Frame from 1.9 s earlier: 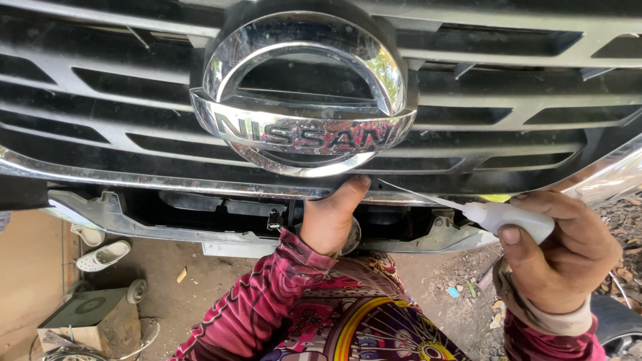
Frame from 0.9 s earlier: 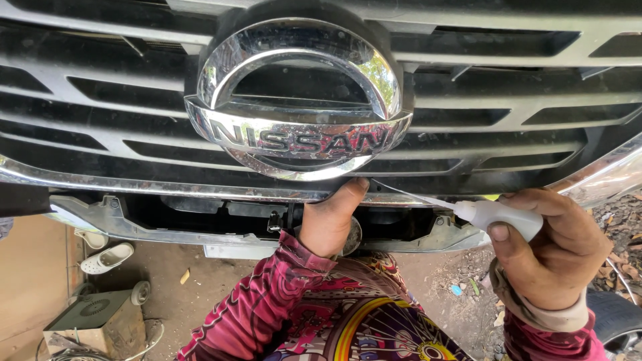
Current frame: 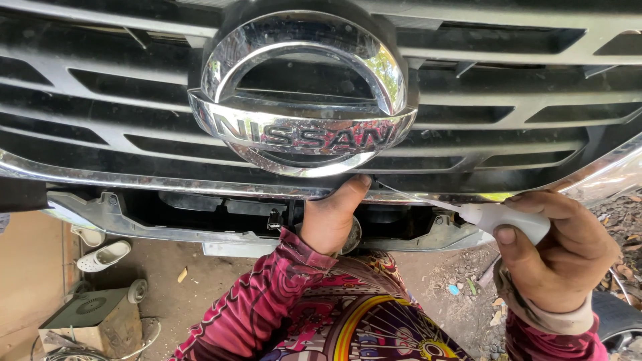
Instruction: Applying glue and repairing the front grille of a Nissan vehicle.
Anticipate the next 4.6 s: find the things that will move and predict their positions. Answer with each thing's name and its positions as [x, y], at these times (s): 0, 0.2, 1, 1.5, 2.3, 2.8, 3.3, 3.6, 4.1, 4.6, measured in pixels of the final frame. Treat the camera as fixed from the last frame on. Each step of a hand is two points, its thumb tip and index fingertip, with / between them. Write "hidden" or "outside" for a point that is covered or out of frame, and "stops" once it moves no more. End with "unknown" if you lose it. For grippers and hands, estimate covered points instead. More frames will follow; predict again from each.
small white glue bottle with long thin nozzle: [507, 222] [509, 223] [495, 212] [490, 208] [504, 219] [513, 229] stops
right hand: [505, 223]/[521, 206] [507, 224]/[522, 210] [493, 215]/[510, 196] [488, 211]/[506, 192] [507, 223]/[524, 203] [512, 229]/[528, 214] [513, 234]/[527, 217] [512, 234]/[527, 220] [512, 237]/[530, 216] [512, 234]/[530, 214]

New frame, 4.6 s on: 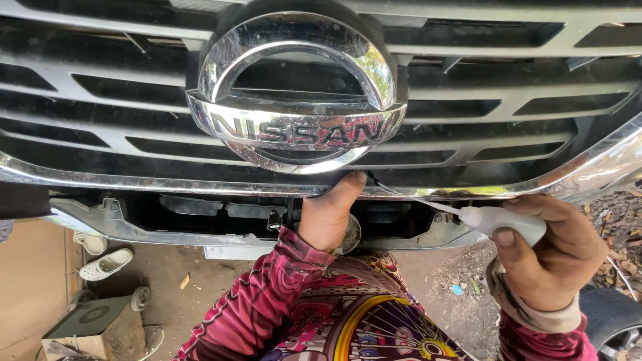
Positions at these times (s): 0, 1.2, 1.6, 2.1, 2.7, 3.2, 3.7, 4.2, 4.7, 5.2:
small white glue bottle with long thin nozzle: [504, 224] [466, 242] [475, 230] [464, 230] [466, 236] [432, 255] [451, 227] [445, 228] stops
left hand: [361, 177]/[353, 153] [360, 176]/[343, 137] [359, 175]/[343, 138] [358, 174]/[342, 138] [357, 174]/[339, 138] [356, 175]/[340, 139] [352, 176]/[333, 140] [356, 176]/[332, 140] [361, 176]/[342, 144] [363, 176]/[350, 148]
right hand: [504, 226]/[521, 205] [459, 245]/[471, 242] [473, 232]/[483, 228] [461, 233]/[469, 231] [454, 233]/[471, 237] [425, 256]/[442, 251] [442, 234]/[460, 228] [417, 241]/[425, 234] [356, 236]/[353, 225] [351, 235]/[355, 230]

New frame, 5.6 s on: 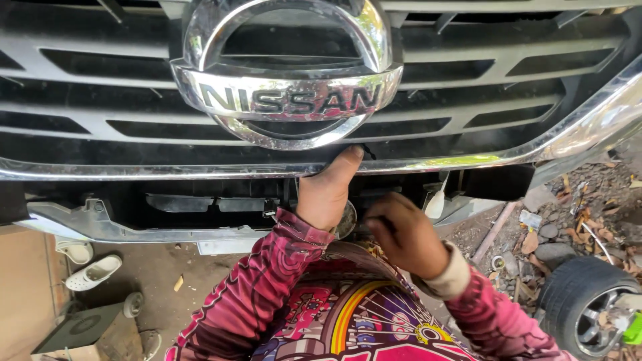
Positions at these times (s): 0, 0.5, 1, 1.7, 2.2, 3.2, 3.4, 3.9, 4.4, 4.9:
left hand: [357, 151]/[346, 127] [358, 151]/[357, 141] stops
right hand: [369, 222]/[369, 215] [376, 157]/[378, 152] [382, 160]/[375, 152] [381, 168]/[370, 149] [383, 169]/[371, 148] [382, 163]/[384, 153] [375, 162]/[380, 151] [384, 172]/[366, 157] [391, 168]/[374, 152] [347, 233]/[346, 223]

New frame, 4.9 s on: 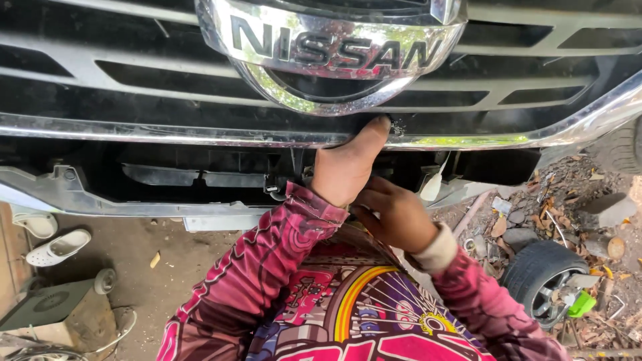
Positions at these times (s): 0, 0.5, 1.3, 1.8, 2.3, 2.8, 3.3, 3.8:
right hand: [357, 212]/[357, 201] [342, 197]/[349, 195] [397, 187]/[402, 181] [408, 123]/[410, 117] [412, 131]/[401, 113] [415, 138]/[397, 109] [426, 141]/[404, 110] [432, 145]/[412, 113]

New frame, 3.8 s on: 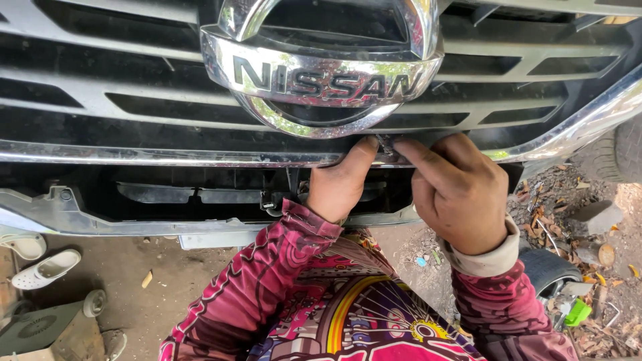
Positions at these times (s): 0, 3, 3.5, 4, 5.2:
right hand: [422, 166]/[402, 137] [426, 174]/[430, 150] [402, 167]/[411, 139] [399, 165]/[408, 134] [404, 182]/[422, 154]

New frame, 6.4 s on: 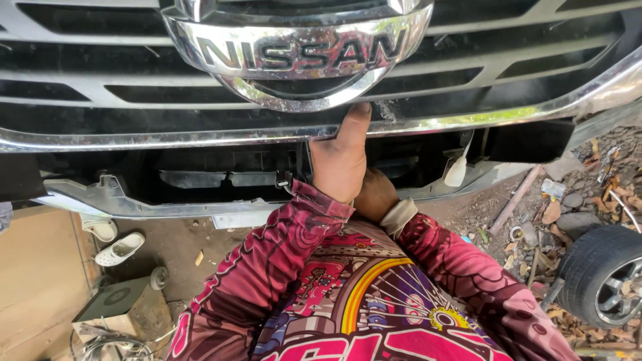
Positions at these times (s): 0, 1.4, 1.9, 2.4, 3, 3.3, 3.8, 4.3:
left hand: [363, 107]/[357, 89] [364, 114]/[365, 104] [364, 110]/[365, 98] [365, 110]/[365, 98] [363, 113]/[366, 102] [362, 113]/[361, 98] [361, 110]/[357, 91] [359, 109]/[354, 89]
right hand: [345, 194]/[347, 186] [382, 122]/[377, 103] [389, 135]/[374, 103] [394, 137]/[381, 101] [386, 139]/[365, 101] [406, 156]/[388, 124] [394, 151]/[386, 100] [402, 168]/[407, 155]

